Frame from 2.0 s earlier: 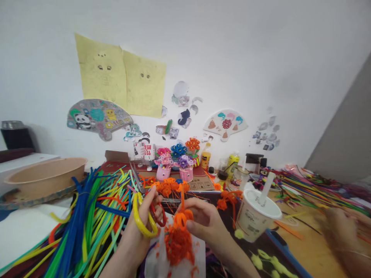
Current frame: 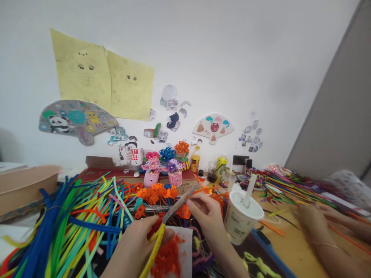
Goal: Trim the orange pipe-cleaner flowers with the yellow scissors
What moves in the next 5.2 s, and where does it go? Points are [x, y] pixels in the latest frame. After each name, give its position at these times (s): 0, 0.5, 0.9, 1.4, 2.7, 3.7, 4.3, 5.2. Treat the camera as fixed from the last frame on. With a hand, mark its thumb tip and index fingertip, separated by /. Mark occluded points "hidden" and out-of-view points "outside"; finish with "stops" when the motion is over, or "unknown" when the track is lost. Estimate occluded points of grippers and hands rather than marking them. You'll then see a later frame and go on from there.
orange pipe-cleaner flower: [183, 212] [184, 211] [183, 213] [182, 214] [186, 213] [187, 217] [187, 218] [184, 221]
left hand: [169, 229]/[159, 242] [169, 225]/[162, 231] [168, 227]/[162, 233] [168, 229]/[162, 235] [165, 229]/[159, 239] [165, 231]/[162, 239] [166, 231]/[163, 240] [167, 231]/[166, 236]
right hand: [186, 201]/[185, 205] [187, 200]/[184, 203] [186, 202]/[182, 207] [185, 202]/[184, 210] [189, 202]/[188, 208] [188, 203]/[191, 215] [186, 205]/[187, 214] [185, 207]/[183, 215]

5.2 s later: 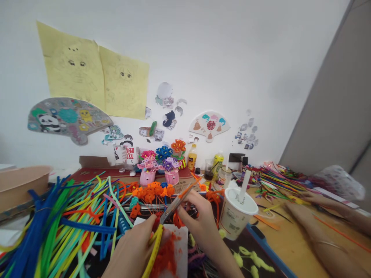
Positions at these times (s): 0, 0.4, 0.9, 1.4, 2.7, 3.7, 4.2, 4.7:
orange pipe-cleaner flower: [179, 219] [176, 221] [179, 219] [179, 219] [180, 229] [181, 226] stops
left hand: [161, 230]/[161, 234] [162, 229]/[162, 232] [163, 229]/[159, 237] [166, 231]/[160, 241] [167, 233]/[163, 239] [168, 234]/[165, 240] [166, 235]/[161, 243] [163, 237]/[161, 240]
right hand: [179, 205]/[177, 213] [177, 207]/[176, 215] [184, 201]/[183, 207] [184, 202]/[181, 207] [183, 212]/[186, 219] [184, 211]/[186, 216] [185, 210]/[183, 210] [186, 210]/[184, 211]

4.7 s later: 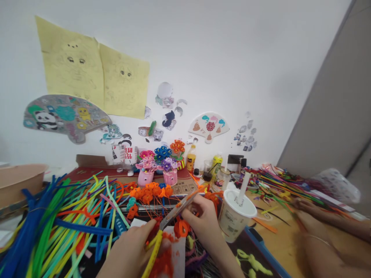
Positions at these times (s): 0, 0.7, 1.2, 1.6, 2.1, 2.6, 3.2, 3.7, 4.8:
left hand: [161, 239]/[159, 242] [160, 239]/[156, 246] [164, 235]/[162, 237] [166, 235]/[163, 242] [166, 234]/[160, 246] [164, 237]/[158, 249] [170, 234]/[165, 246] [168, 236]/[162, 248] [166, 238]/[160, 245]
right hand: [185, 212]/[182, 213] [185, 210]/[187, 217] [182, 210]/[185, 216] [182, 210]/[185, 216] [184, 204]/[182, 209] [188, 203]/[191, 211] [186, 204]/[188, 210] [186, 204]/[188, 211] [184, 209]/[184, 213]

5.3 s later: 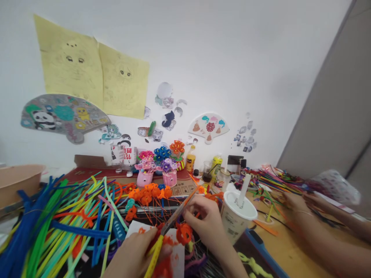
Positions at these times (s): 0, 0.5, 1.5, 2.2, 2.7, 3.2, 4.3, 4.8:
yellow and red scissors: [162, 234] [162, 233] [163, 233] [163, 234] [163, 232] [162, 232] [154, 226] hidden
orange pipe-cleaner flower: [184, 233] [183, 234] [183, 234] [182, 236] [180, 239] [181, 239] [183, 234] [186, 224]
left hand: [162, 246]/[157, 256] [165, 244]/[161, 250] [167, 241]/[163, 248] [172, 241]/[166, 247] [171, 239]/[167, 247] [170, 240]/[165, 244] [161, 231]/[149, 250] unknown
right hand: [186, 213]/[186, 219] [185, 214]/[184, 222] [185, 218]/[187, 225] [184, 219]/[186, 226] [182, 223]/[185, 229] [183, 224]/[186, 228] [182, 215]/[183, 220] [187, 204]/[189, 209]

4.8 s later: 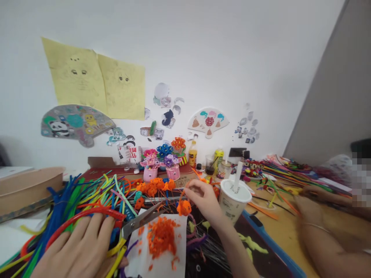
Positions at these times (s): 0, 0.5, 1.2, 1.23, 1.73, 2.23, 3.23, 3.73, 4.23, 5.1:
yellow and red scissors: hidden hidden [160, 194] [158, 194] [140, 195] [136, 195] hidden hidden [143, 217] [146, 218]
orange pipe-cleaner flower: [184, 207] [182, 210] [178, 226] [177, 226] [173, 217] [178, 209] [201, 181] stops
right hand: [184, 190]/[187, 195] [179, 193]/[184, 197] [168, 207]/[170, 214] [168, 207]/[170, 214] [166, 206]/[164, 217] [169, 202]/[168, 212] [200, 186]/[200, 168] [203, 186]/[201, 168] [203, 186]/[201, 167] [201, 184]/[199, 167]

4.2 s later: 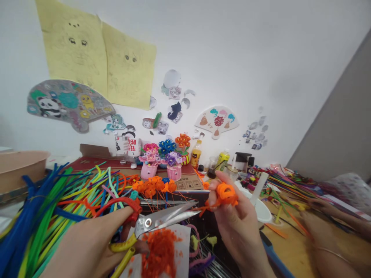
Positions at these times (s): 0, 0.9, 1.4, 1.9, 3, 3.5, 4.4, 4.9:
yellow and red scissors: [139, 228] [142, 230] [144, 233] hidden [146, 231] [145, 232] [142, 235] [141, 234]
orange pipe-cleaner flower: [225, 195] [222, 192] [218, 194] [219, 194] [215, 192] [217, 191] [208, 192] [206, 193]
left hand: [138, 238]/[128, 234] [132, 249]/[139, 237] [139, 249]/[140, 249] unknown
right hand: [228, 203]/[221, 175] [225, 199]/[218, 174] [221, 201]/[218, 177] [222, 201]/[218, 176] [214, 199]/[209, 177] [216, 196]/[209, 178] [212, 189]/[204, 180] [210, 191]/[202, 182]

